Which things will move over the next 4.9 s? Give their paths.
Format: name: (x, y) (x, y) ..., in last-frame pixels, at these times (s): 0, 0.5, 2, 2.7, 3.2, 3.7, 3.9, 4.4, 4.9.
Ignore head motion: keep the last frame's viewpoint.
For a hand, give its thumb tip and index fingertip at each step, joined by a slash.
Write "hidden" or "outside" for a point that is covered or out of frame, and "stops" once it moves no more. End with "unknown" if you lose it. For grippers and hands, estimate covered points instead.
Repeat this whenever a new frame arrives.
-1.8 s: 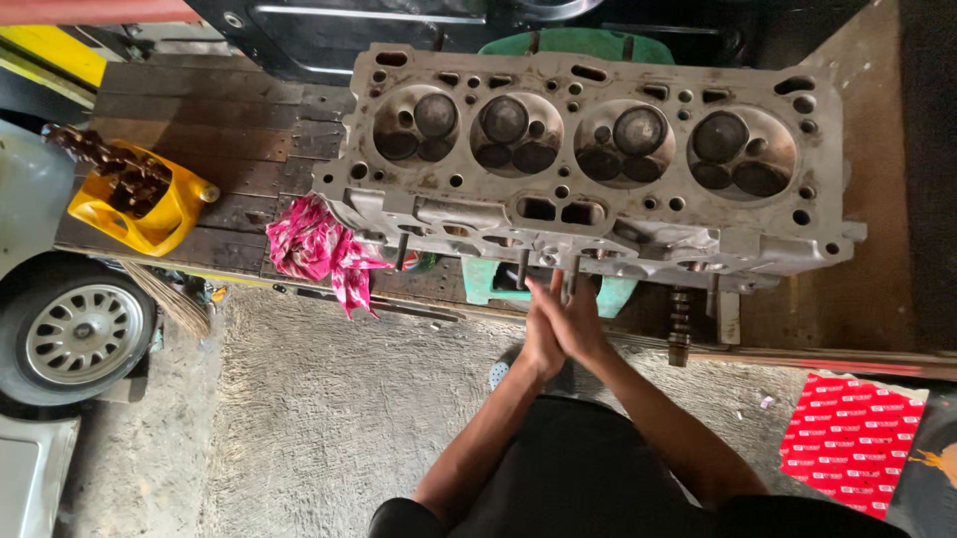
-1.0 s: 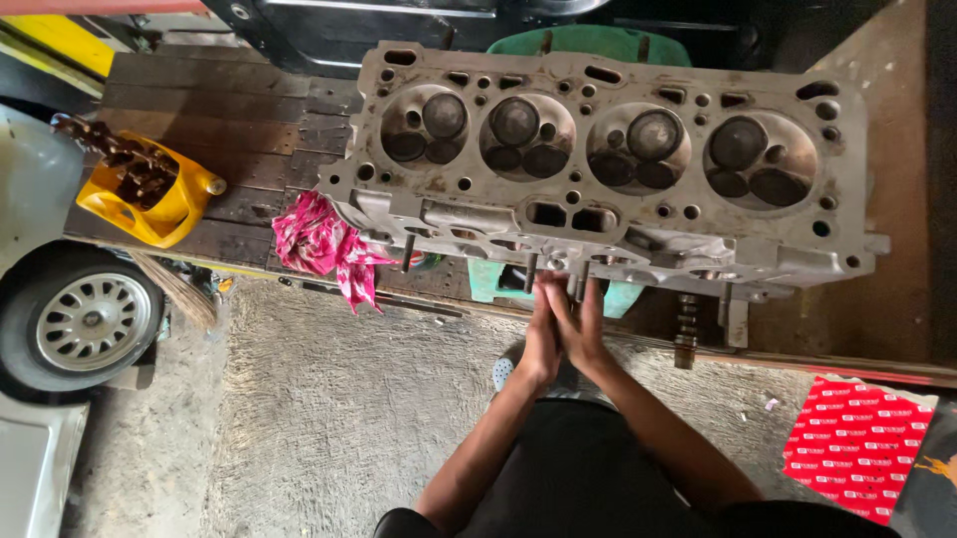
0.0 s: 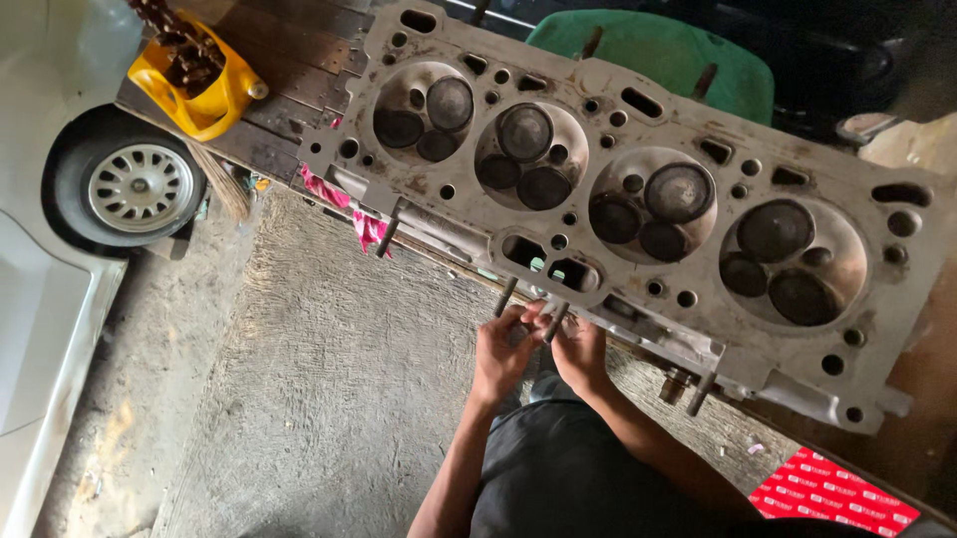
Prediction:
gray rubber hose: (532, 366) (533, 354) (531, 337) hidden hidden (543, 310) (538, 313) (538, 328) (544, 324)
left hand: (540, 334)/(538, 325) (520, 328)/(534, 329) (499, 325)/(512, 322) (520, 259)/(567, 207) (551, 252)/(608, 188) (548, 252)/(606, 187) (545, 251)/(607, 186) (540, 259)/(608, 193) (552, 254)/(598, 189)
right hand: (543, 320)/(538, 309) (537, 326)/(526, 312) (557, 294)/(565, 274) (555, 263)/(606, 240) (577, 264)/(597, 249) (592, 270)/(579, 249) (600, 268)/(584, 248) (604, 275)/(590, 271) (570, 268)/(591, 255)

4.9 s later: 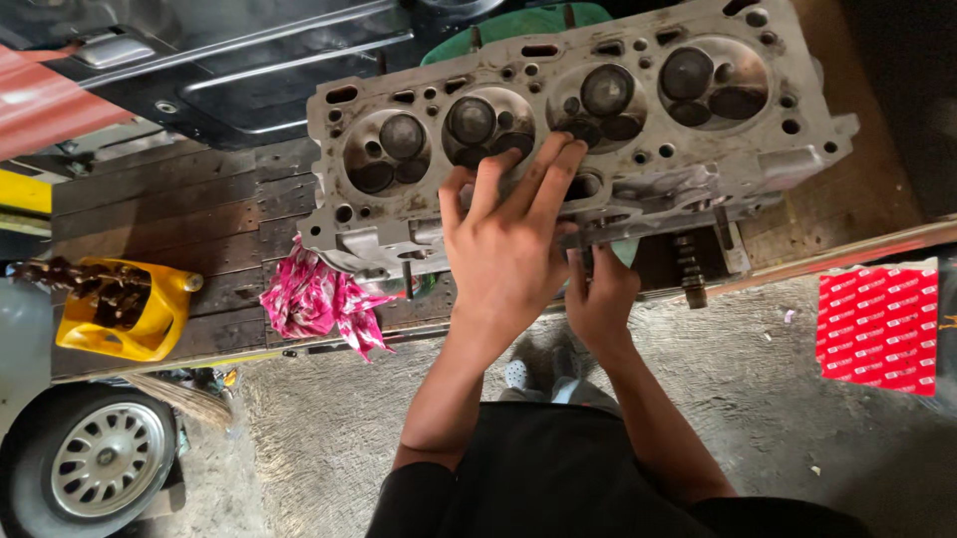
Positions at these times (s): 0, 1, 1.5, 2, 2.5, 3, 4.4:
gray rubber hose: (580, 308) (585, 296) (616, 289) (620, 274) (610, 281) (600, 287) (588, 280)
left hand: (563, 222)/(575, 141) (546, 213)/(560, 146) (598, 229)/(594, 153) (655, 205)/(633, 132) (654, 198)/(635, 123) (634, 205)/(625, 124) (602, 214)/(634, 116)
right hand: (573, 249)/(582, 229) (595, 281)/(571, 287) (618, 257)/(608, 244) (623, 245)/(617, 232) (618, 255)/(615, 215) (611, 244)/(603, 222) (608, 244)/(621, 235)

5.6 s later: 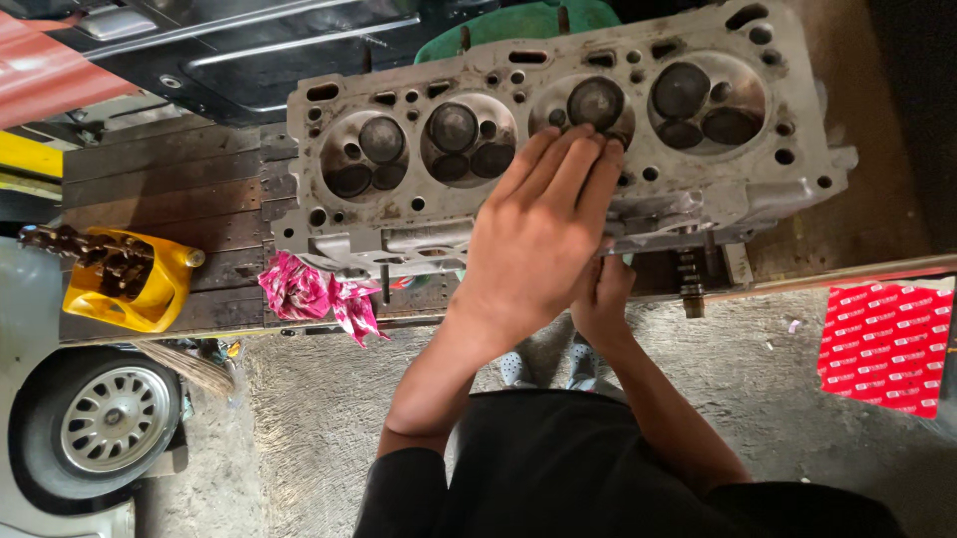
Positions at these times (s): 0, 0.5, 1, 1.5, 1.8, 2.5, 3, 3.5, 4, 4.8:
clear plastic bottle with red cap: (416, 293) (416, 293) (416, 293) (416, 293) (416, 293) (416, 293) (416, 293) (312, 255) (251, 261) (289, 358)
gray rubber hose: hidden hidden hidden (591, 281) (531, 267) stops
left hand: (599, 232)/(612, 142) (592, 256)/(625, 166) (598, 250)/(623, 155) (555, 300)/(552, 271) (486, 372)/(480, 362) (316, 395)/(334, 416) (320, 331)/(337, 348) (329, 282)/(341, 299) (357, 311)/(343, 248) (378, 392)/(378, 305)
right hand: (594, 253)/(588, 245) (600, 264)/(595, 273) (607, 252)/(595, 254) (580, 311)/(574, 286) (549, 340)/(539, 328) (398, 344)/(399, 315) (379, 313)/(412, 253) (378, 273)/(391, 236) (345, 275)/(356, 238) (358, 371)/(415, 320)

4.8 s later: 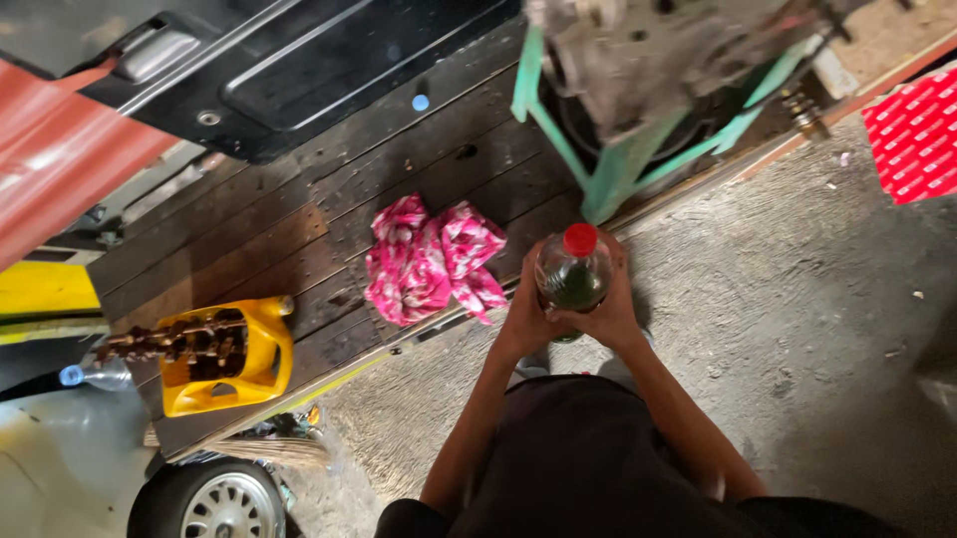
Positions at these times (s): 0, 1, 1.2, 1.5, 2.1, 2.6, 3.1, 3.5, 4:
clear plastic bottle with red cap: (573, 275) (834, 154) (898, 94) outside outside outside outside outside outside
left hand: (587, 326)/(547, 239) (811, 216)/(793, 131) (848, 153)/(861, 76) (886, 68)/(922, 2) outside outside outside outside outside
right hand: (550, 316)/(596, 238) (800, 210)/(875, 74) (855, 154)/outside (942, 117)/outside outside outside outside outside outside

